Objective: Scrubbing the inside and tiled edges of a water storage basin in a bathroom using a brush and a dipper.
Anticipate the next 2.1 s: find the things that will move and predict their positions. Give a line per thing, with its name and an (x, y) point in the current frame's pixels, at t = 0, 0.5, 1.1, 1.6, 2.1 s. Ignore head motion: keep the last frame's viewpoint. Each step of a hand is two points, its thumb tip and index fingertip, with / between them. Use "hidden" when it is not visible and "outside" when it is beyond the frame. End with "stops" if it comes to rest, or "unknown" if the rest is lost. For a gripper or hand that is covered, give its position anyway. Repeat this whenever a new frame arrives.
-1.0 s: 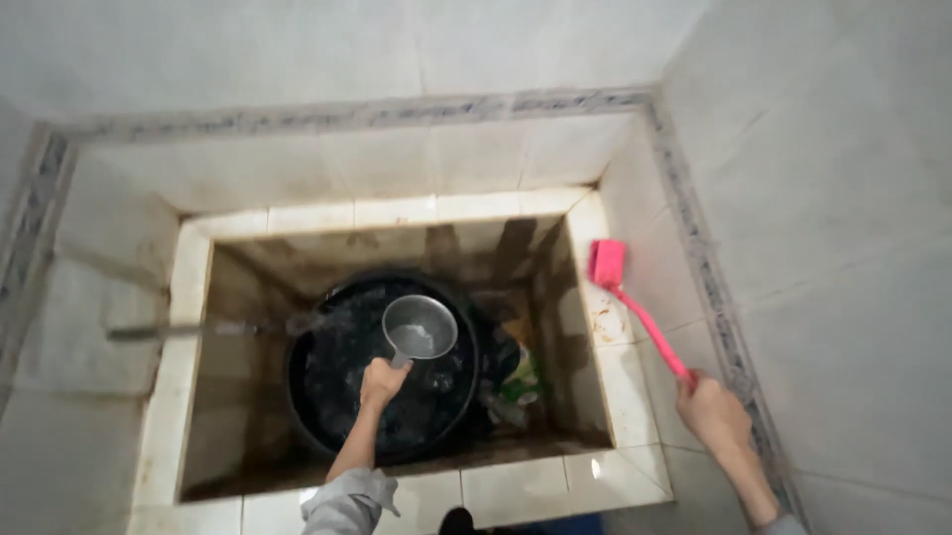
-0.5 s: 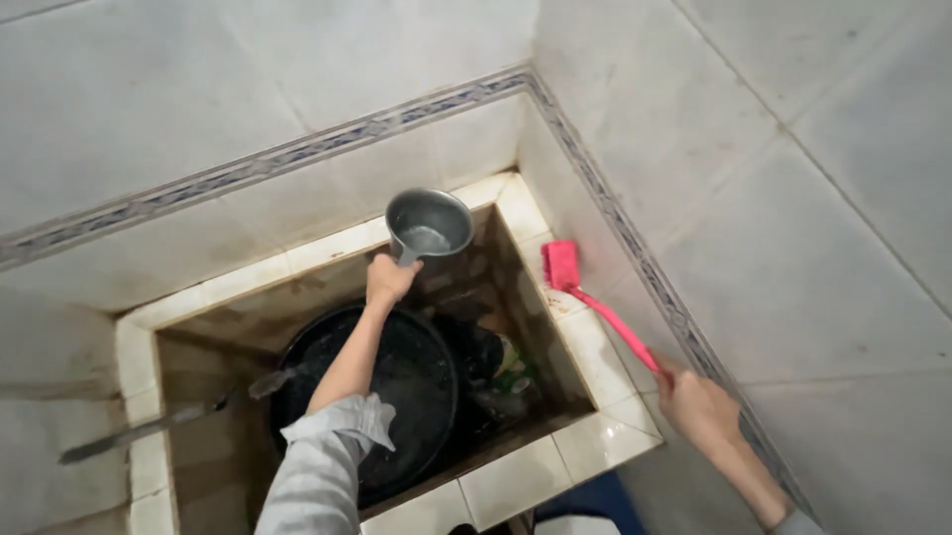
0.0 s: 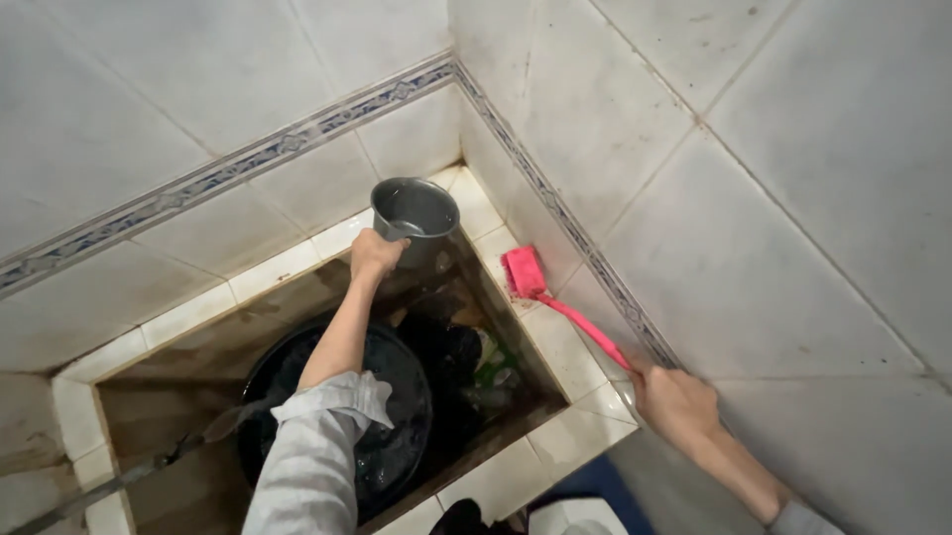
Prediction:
gray plastic water dipper: (414, 214) (428, 215) (435, 227) (429, 223) (428, 217)
pink long-handled scrub brush: (553, 302) (554, 304) (540, 293) (510, 263) (495, 239)
left hand: (408, 240)/(392, 259) (420, 240)/(396, 238) (426, 247)/(405, 230) (422, 246)/(399, 236) (416, 242)/(398, 234)
right hand: (634, 374)/(626, 353) (630, 377)/(618, 347) (603, 352)/(592, 329) (563, 326)/(552, 297) (542, 302)/(533, 276)

